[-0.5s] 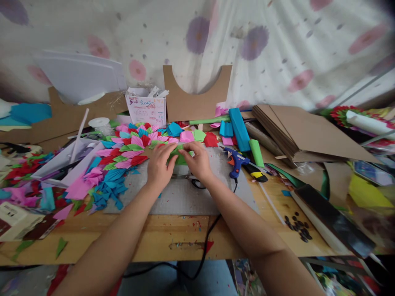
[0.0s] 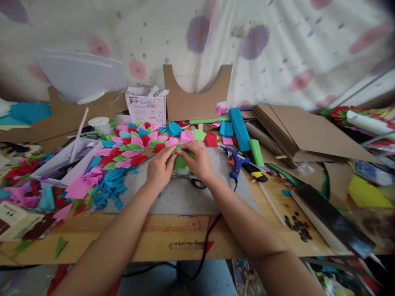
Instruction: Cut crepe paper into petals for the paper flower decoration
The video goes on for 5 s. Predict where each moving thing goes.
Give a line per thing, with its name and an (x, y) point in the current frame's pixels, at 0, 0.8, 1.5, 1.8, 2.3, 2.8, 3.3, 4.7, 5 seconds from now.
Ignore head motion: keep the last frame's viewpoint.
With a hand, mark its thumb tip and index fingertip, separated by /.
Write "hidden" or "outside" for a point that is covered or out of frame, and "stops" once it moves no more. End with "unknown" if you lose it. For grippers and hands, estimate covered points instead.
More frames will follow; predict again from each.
green crepe paper strip: (180, 160) (181, 164) (182, 168) (184, 162) (186, 162) (186, 164) (182, 165) (175, 169) (179, 164)
left hand: (175, 155)/(178, 145) (176, 157)/(177, 152) (176, 157)/(179, 157) (176, 154)/(175, 163) (180, 155)/(175, 163) (184, 159)/(181, 164) (182, 159)/(177, 158) (175, 153)/(168, 159) (171, 150)/(173, 156)
right hand: (179, 150)/(178, 152) (179, 152)/(176, 150) (177, 152)/(177, 151) (184, 146)/(187, 149) (190, 141)/(194, 146) (195, 141)/(197, 144) (183, 153)/(186, 157) (176, 162)/(180, 164) (177, 160)/(182, 163)

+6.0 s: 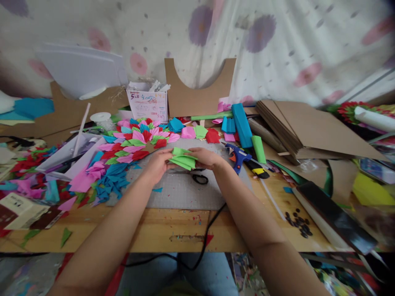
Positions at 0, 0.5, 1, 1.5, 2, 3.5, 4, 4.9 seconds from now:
green crepe paper strip: (183, 159) (185, 156) (183, 158) (175, 157) (175, 159) (182, 133) (174, 139) (197, 139)
left hand: (175, 156)/(179, 151) (175, 162)/(184, 148) (176, 152)/(179, 151) (166, 140)/(173, 146) (170, 142)/(174, 151) (114, 142)/(111, 138) (98, 146)/(98, 138) (127, 150)/(126, 145)
right hand: (183, 154)/(184, 156) (186, 152)/(184, 153) (183, 153)/(183, 156) (179, 149)/(177, 151) (180, 158)/(180, 156) (254, 128)/(253, 125) (250, 131)/(251, 130) (273, 124)/(272, 124)

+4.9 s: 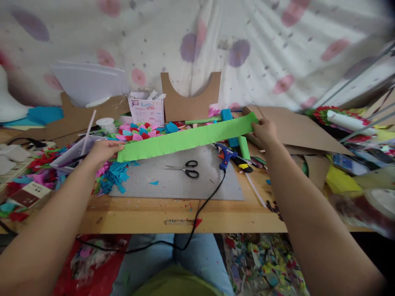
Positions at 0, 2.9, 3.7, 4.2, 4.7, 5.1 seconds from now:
green crepe paper strip: (188, 139) (171, 145) (190, 150) (181, 140) (163, 139) (157, 146)
right hand: (252, 125)/(252, 126) (236, 138)/(238, 139) (203, 108)/(203, 98) (213, 96)/(214, 97) (218, 145)/(220, 140) (201, 162)/(200, 152)

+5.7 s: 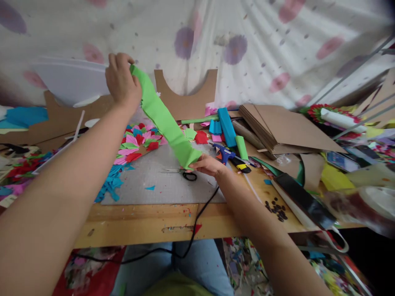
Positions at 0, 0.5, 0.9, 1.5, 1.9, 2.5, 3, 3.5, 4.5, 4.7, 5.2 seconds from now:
green crepe paper strip: (164, 120) (180, 140) (181, 143) (180, 146) (179, 151) stops
black-handled scissors: (184, 173) (184, 173) (184, 171) (160, 174) (137, 177) stops
left hand: (132, 81)/(132, 64) (169, 137)/(172, 127) (180, 173)/(177, 171) unknown
right hand: (190, 168)/(185, 160) (188, 157)/(187, 150) (193, 153)/(196, 147) (182, 166)/(184, 159) (187, 183)/(183, 174) (195, 177)/(183, 172) (195, 176)/(182, 175) (186, 173)/(186, 167) (186, 175)/(191, 158) (187, 175)/(191, 157) (187, 176)/(188, 159)

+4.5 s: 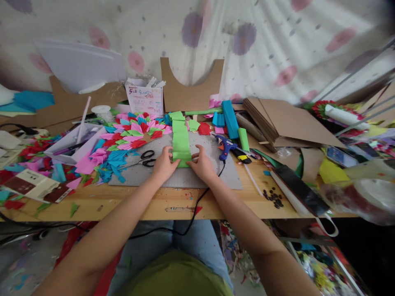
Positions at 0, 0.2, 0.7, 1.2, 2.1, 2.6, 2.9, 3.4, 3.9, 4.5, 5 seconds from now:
left hand: (178, 160)/(173, 149) (178, 161)/(174, 146) (182, 164)/(188, 160) (172, 160)/(179, 149) (177, 160)/(181, 153) (179, 162)/(184, 157) (180, 163)/(184, 155) (180, 163)/(184, 157) (170, 155)/(177, 149) (183, 163)/(186, 155) (177, 164)/(182, 153)
right hand: (188, 163)/(194, 146) (189, 163)/(194, 145) (190, 163)/(191, 147) (189, 163)/(188, 148) (190, 164)/(186, 149) (189, 165)/(186, 151) (188, 165)/(187, 152) (188, 164)/(187, 154) (187, 165)/(183, 158) stops

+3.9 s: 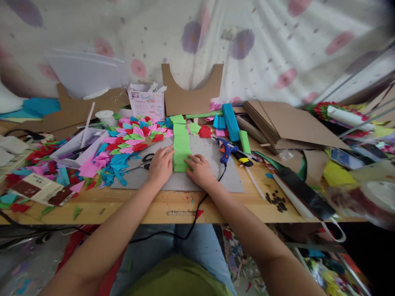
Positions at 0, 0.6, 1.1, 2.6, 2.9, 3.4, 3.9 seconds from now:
left hand: (171, 159)/(178, 152) (184, 166)/(188, 157) (178, 167)/(184, 156) unknown
right hand: (188, 168)/(185, 161) (187, 169)/(184, 160) (188, 171)/(184, 160) (189, 165)/(190, 151) (189, 166)/(192, 150) (190, 155)/(192, 157) (190, 156)/(189, 155)

